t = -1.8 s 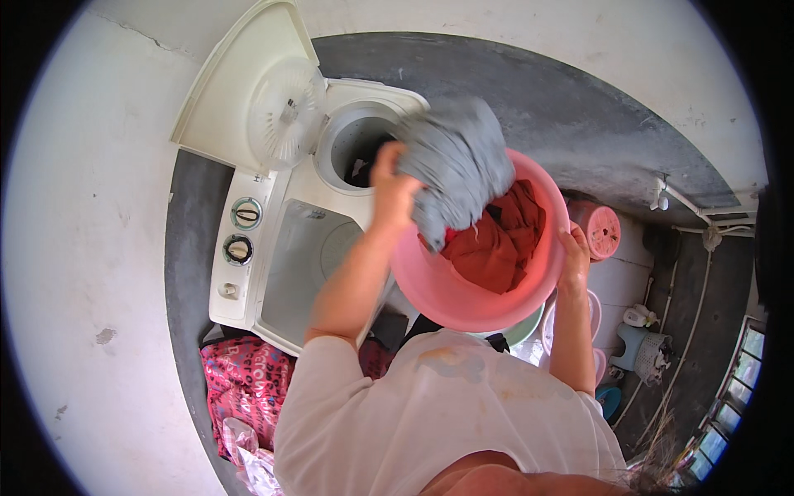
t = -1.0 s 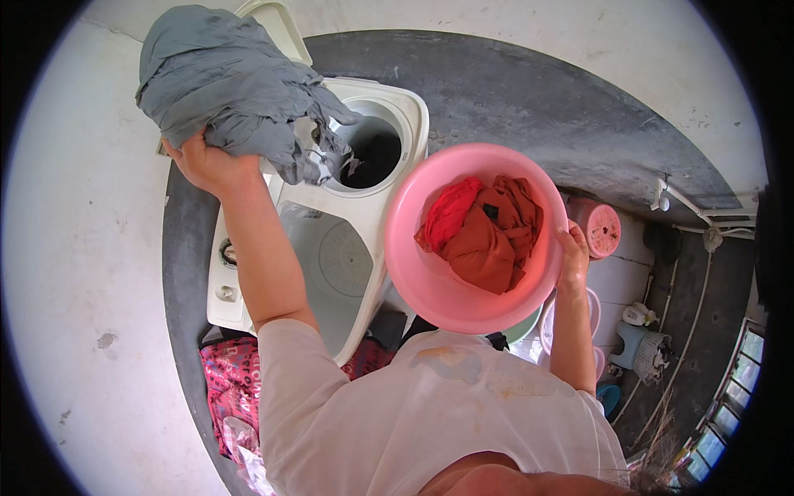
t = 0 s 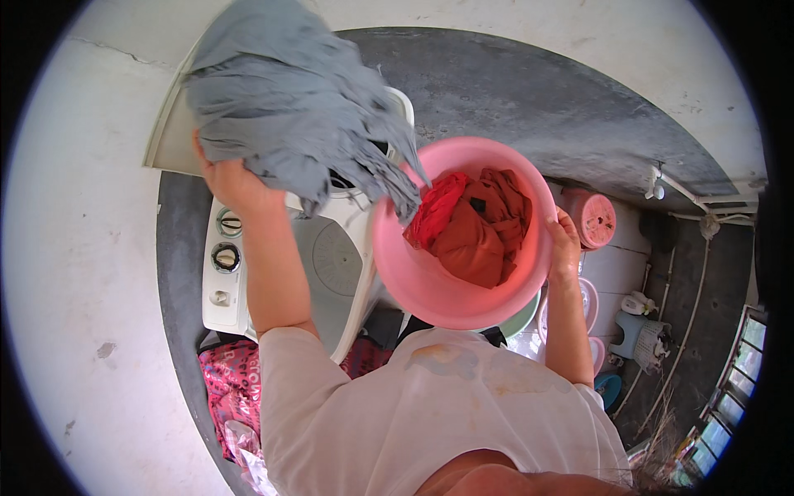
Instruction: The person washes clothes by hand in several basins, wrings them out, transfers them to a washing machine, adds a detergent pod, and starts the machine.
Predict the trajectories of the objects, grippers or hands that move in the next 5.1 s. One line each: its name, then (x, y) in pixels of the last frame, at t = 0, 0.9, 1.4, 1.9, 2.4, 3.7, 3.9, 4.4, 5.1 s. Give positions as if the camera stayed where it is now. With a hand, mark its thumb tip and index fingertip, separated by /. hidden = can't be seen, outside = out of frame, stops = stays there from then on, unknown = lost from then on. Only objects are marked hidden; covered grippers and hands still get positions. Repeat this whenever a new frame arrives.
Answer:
gray garment: (292, 105) (359, 155) hidden hidden hidden hidden hidden hidden hidden
rust and red clothes: (475, 227) (480, 216) (279, 143) (304, 120) (327, 126) (364, 156) (364, 156) (364, 156) hidden
pink plastic basin: (464, 234) (466, 232) (464, 231) (464, 231) (462, 232) (589, 297) (600, 338) (560, 418) (583, 421)
left hand: (245, 134)/(227, 112) (458, 226)/(458, 213) (233, 167)/(214, 136) (275, 114)/(260, 103) (324, 146)/(307, 132) (444, 333)/(439, 314) (471, 335)/(471, 321) (459, 274)/(456, 263) (461, 373)/(457, 366)
right hand: (550, 217)/(547, 209) (551, 215)/(550, 207) (550, 210)/(547, 202) (553, 213)/(550, 205) (551, 217)/(549, 209) (619, 351)/(625, 335) (609, 391)/(616, 379) (551, 456)/(554, 455) (584, 425)/(584, 428)

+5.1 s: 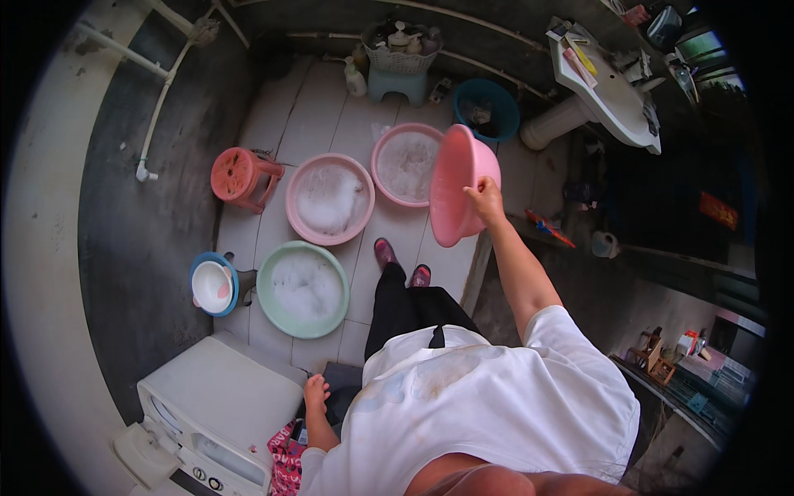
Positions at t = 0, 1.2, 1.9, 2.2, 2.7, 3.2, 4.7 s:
pink plastic basin: (463, 186) (523, 201) (520, 194) (530, 193) (530, 193) (530, 193) hidden
large blue plastic basin: (485, 112) (485, 112) (485, 112) (481, 106) (483, 128) (473, 125) (170, 413)
left hand: (321, 377)/(320, 374) (428, 244)/(427, 246) (449, 213)/(450, 216) (444, 207)/(446, 209) (434, 205)/(435, 206) (414, 170)/(415, 173) (230, 420)/(230, 414)
right hand: (466, 188)/(475, 186) (531, 195)/(532, 202) (490, 173)/(506, 174) (484, 142)/(483, 148) (497, 178)/(493, 178) (518, 193)/(510, 188) (168, 339)/(162, 333)

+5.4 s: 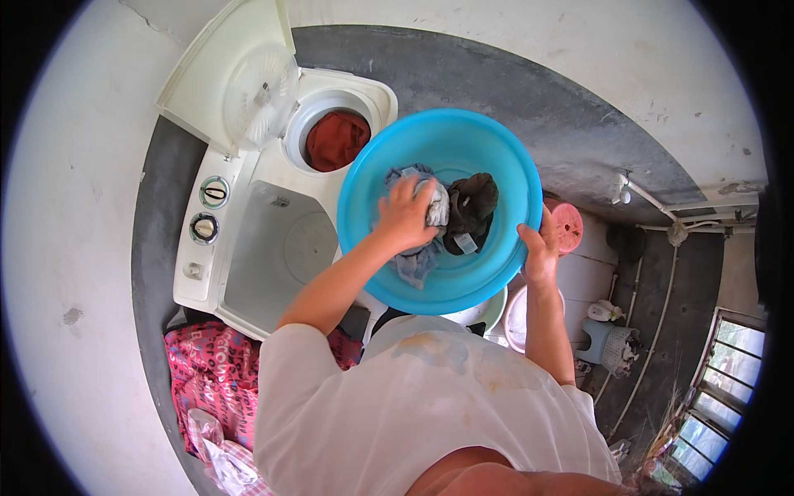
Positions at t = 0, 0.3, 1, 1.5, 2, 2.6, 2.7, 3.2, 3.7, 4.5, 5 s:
white cloth: (429, 203) (393, 163) (316, 90) (317, 131) (317, 131) (317, 131) (317, 131) (317, 131) (317, 131) hidden hidden
dark brown garment: (470, 212) (470, 212) (470, 212) (470, 212) (482, 229) (279, 91) (286, 98) (344, 133) (338, 119) stops
long blue garment: (407, 177) (407, 177) (407, 177) (407, 177) (407, 177) (407, 177) (407, 177) (407, 177) (429, 193) (356, 121) (293, 82)
left hand: (429, 223)/(431, 183) (385, 162)/(371, 131) (306, 69)/(302, 77) (372, 153)/(359, 138) (482, 215)/(482, 207) (239, 55)/(252, 44) (240, 54)/(250, 50) (344, 148)/(346, 130) (438, 199)/(441, 192) (315, 82)/(321, 72) (255, 12)/(265, 3)

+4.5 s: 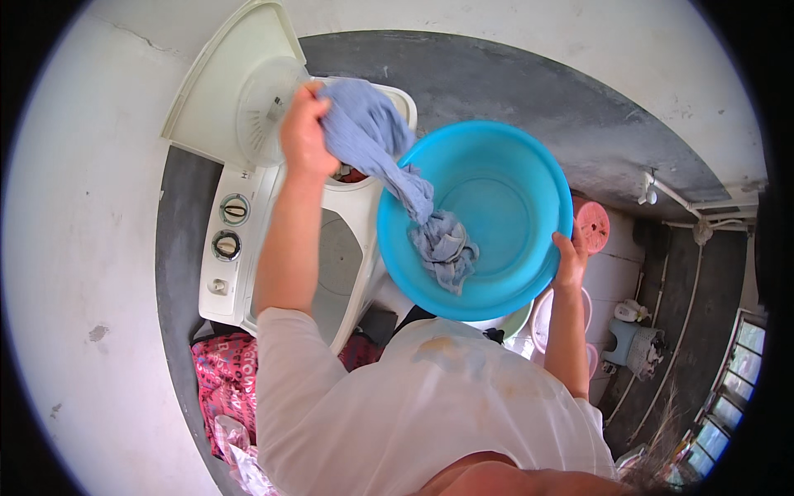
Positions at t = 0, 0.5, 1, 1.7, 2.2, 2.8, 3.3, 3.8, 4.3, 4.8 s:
long blue garment: (370, 134) (296, 97) (271, 65) (347, 146) (356, 151) (356, 151) (356, 151) (356, 151) (356, 151) hidden
pale blue garment with white trim: (445, 250) (445, 250) (445, 250) (445, 250) (442, 243) (407, 154) (310, 93) (354, 142) (349, 142) (344, 145)
left hand: (321, 98)/(326, 87) (248, 30)/(258, 20) (243, 17)/(246, 14) (348, 120)/(340, 110) (457, 260)/(466, 248) (385, 131)/(383, 118) (300, 71)/(280, 60) (359, 157)/(349, 145) (329, 139)/(327, 136) (309, 156)/(297, 139)
right hand: (557, 235)/(561, 213) (558, 234)/(562, 213) (561, 233)/(563, 211) (562, 233)/(564, 213) (559, 232)/(560, 213) (557, 228)/(560, 209) (558, 229)/(558, 213) (562, 237)/(561, 221) (565, 242)/(565, 232) (562, 239)/(559, 230)

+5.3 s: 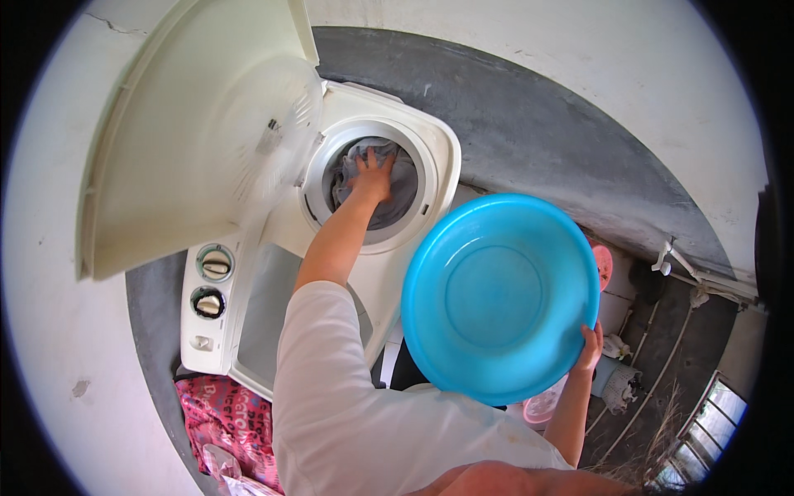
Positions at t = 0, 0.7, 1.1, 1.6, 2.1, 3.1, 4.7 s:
large blue plastic basin: (500, 299) (501, 280) (502, 282) (504, 294) (543, 348) (527, 362) (505, 240)
pale blue garment with white trim: (370, 177) (379, 190) (366, 184) (359, 175) (370, 187) stops
left hand: (390, 196)/(392, 154) (393, 197)/(393, 161) (383, 217)/(387, 201) (377, 211)/(374, 211) (386, 319)/(381, 284) (437, 316)/(434, 293) (486, 286)/(474, 273)
right hand: (585, 327)/(584, 314) (590, 321)/(589, 309) (578, 320)/(578, 305) (537, 340)/(540, 327) (528, 390)/(529, 386) (524, 385)/(526, 380) (510, 297)/(511, 288)

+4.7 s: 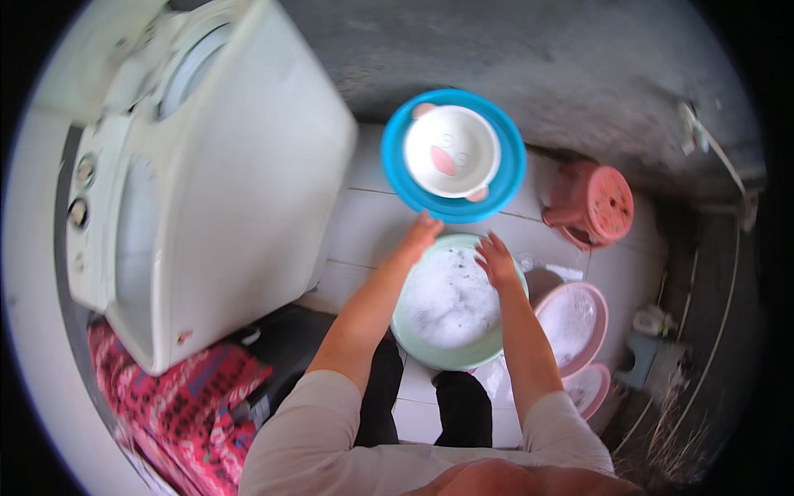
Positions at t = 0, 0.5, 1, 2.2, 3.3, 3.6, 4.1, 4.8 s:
round slotted plastic spin cover: hidden (145, 265) (246, 230) (102, 237) (217, 84) (251, 93) (255, 95) (294, 115)
left hand: (442, 223)/(429, 212) (166, 332)/(171, 311) (231, 241)/(225, 239) (88, 230)/(97, 226) (185, 106)/(195, 109) (227, 93)/(226, 99) (244, 98)/(231, 90) (164, 247)/(157, 238)
right hand: (488, 245)/(492, 237) (489, 311)/(488, 291) (183, 174)/(165, 150) (163, 184)/(175, 122) (247, 65)/(243, 45) (263, 81)/(254, 72) (267, 83)/(259, 74) (289, 122)/(269, 121)

